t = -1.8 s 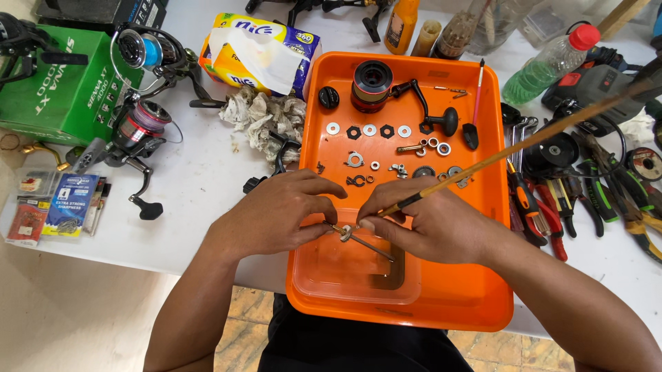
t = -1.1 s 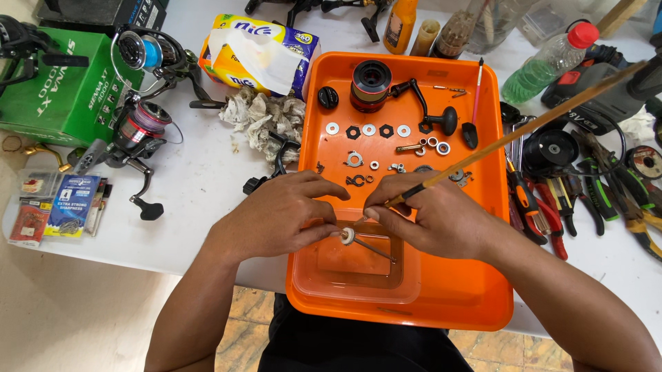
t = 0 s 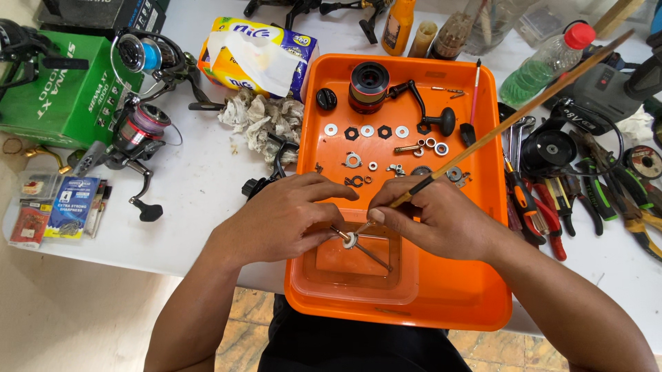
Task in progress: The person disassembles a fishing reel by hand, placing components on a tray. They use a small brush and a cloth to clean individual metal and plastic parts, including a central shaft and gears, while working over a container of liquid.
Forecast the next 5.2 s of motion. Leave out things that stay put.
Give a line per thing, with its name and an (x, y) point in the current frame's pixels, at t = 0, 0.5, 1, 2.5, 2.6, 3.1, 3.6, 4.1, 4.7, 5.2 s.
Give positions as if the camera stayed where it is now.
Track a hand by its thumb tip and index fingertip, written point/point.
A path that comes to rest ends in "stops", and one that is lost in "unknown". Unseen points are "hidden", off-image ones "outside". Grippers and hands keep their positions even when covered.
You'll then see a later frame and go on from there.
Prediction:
long wooden-handled brush: (486, 138) (516, 194) (586, 152) (522, 186) stops
metal reel shaft with white gear: (361, 248) (363, 242) (380, 245) (388, 237) (390, 236) (381, 210) (374, 211) (363, 211) (392, 216) (398, 214)
left hand: (341, 234)/(341, 229) (348, 236)/(351, 232) (379, 243)/(384, 238) (395, 226)/(393, 218) (395, 219)/(395, 215) (375, 190)/(377, 182) (373, 191)/(378, 185) (365, 188)/(372, 184) (397, 218)/(404, 168) (379, 231)/(377, 226)
right hand: (374, 208)/(370, 216) (409, 209)/(397, 208) (489, 199)/(525, 233) (498, 202)/(528, 218) (481, 205)/(493, 207) (382, 233)/(380, 235) (408, 234)/(407, 236) (392, 253)/(397, 253) (388, 218)/(392, 211) (398, 215)/(396, 209)

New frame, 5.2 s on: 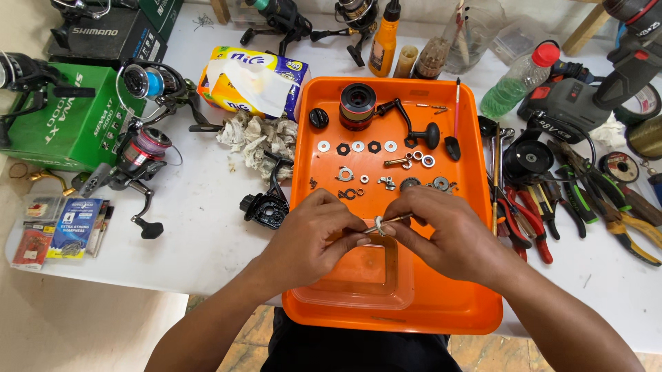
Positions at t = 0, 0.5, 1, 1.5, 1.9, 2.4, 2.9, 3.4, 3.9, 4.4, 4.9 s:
metal reel shaft with white gear: (387, 223) (374, 240) (376, 243) (375, 245) (354, 221) (341, 214) (358, 229) (360, 228) (361, 228) (357, 235) (355, 240)
left hand: (369, 240)/(367, 235) (366, 240)/(361, 241) (365, 243)/(362, 241) (364, 245)/(361, 243) (343, 221)/(340, 219) (331, 218)/(332, 216) (349, 229)/(344, 225) (354, 228)/(350, 224) (353, 230)/(354, 225) (350, 233)/(349, 232) (347, 237)/(343, 237)
right hand: (387, 224)/(385, 218) (392, 238)/(390, 231) (383, 247)/(395, 250) (381, 237)/(399, 258) (401, 223)/(402, 222) (365, 281)/(358, 241) (371, 235)/(365, 222) (379, 222)/(372, 215) (380, 229)/(376, 224) (372, 235)/(370, 233) (367, 242)/(366, 239)

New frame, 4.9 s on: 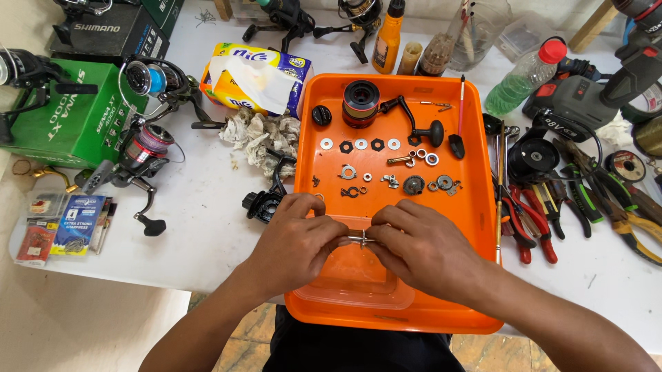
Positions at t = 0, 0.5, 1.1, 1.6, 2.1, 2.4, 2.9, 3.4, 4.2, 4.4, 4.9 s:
metal reel shaft with white gear: (358, 239) (356, 237) (368, 230) (370, 238) (364, 234) (326, 208) (310, 164) (250, 143) (289, 126) (346, 152) (369, 157)
white tissue sheet: (254, 83) (254, 83) (254, 83) (254, 83) (254, 83) (254, 83) (254, 83) (223, 72) (327, 50) (360, 104) (406, 179)
left hand: (350, 235)/(346, 236) (349, 240)/(346, 233) (356, 228)/(356, 227) (360, 234)/(360, 231) (353, 230)/(354, 229) (313, 212)/(317, 209) (301, 171)/(306, 165) (253, 153)/(249, 149) (288, 130)/(289, 123) (350, 126)/(351, 132) (410, 175)/(407, 167)
right hand: (370, 240)/(369, 237) (376, 240)/(372, 227) (384, 231)/(379, 226) (386, 240)/(396, 247) (384, 234)/(392, 231) (394, 238)/(409, 238) (367, 227)/(361, 210) (233, 94)/(237, 72) (379, 33)/(369, 26) (434, 85)/(395, 88) (413, 153)/(425, 156)

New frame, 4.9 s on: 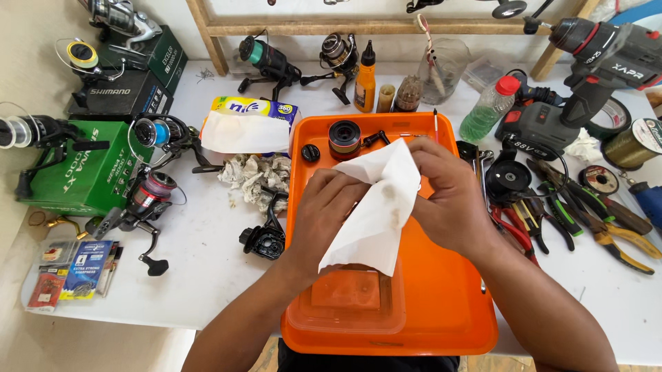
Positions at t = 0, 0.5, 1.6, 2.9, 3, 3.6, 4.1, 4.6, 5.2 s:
metal reel shaft with white gear: (346, 189) (366, 193) (355, 171) (374, 179) (378, 178) (366, 190) (348, 195) (350, 192) (349, 188)
white tissue sheet: (378, 207) (389, 207) (421, 147) (362, 164) (364, 167) (354, 188) (359, 200) (375, 204) (365, 193)
left hand: (381, 203)/(379, 196) (363, 199)/(364, 198) (345, 185)/(351, 175) (373, 211)/(366, 173) (383, 229)/(336, 150) (356, 200)/(352, 210) (344, 187)/(345, 187) (322, 176)/(329, 176) (318, 173)/(317, 180)
right hand: (385, 183)/(396, 185) (390, 194)/(391, 187) (448, 134)/(451, 126) (373, 183)/(375, 176) (376, 182)/(377, 177) (360, 193)/(363, 196) (359, 208)/(362, 207) (374, 207)/(375, 207) (369, 191)/(368, 192)

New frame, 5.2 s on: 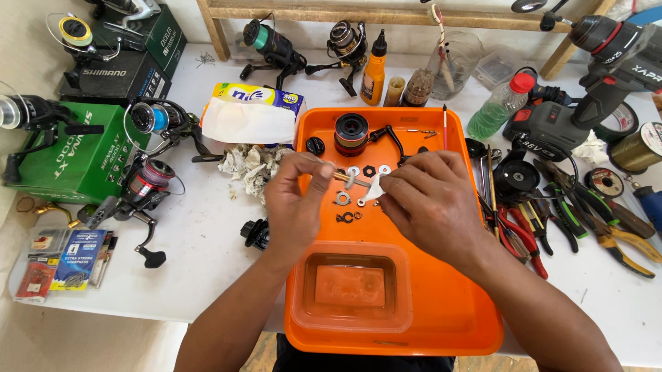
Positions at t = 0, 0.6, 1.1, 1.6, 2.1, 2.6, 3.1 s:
metal reel shaft with white gear: (361, 183) (385, 195) (348, 167) (338, 166) (341, 183) (329, 200) (321, 199)
white tissue sheet: (375, 189) (387, 205) (408, 189) (455, 186) (438, 277) stops
left hand: (329, 167)/(328, 173) (360, 183)/(368, 181) (305, 152)/(307, 152) (287, 139)/(295, 142) (302, 142)/(309, 147) (305, 147)/(312, 155) (298, 144)/(304, 155)
right hand: (380, 186)/(380, 188) (383, 194)/(379, 201) (409, 183)/(403, 187) (449, 174)/(448, 168) (436, 260)/(437, 241) (392, 182)/(390, 175) (400, 191)/(393, 185)

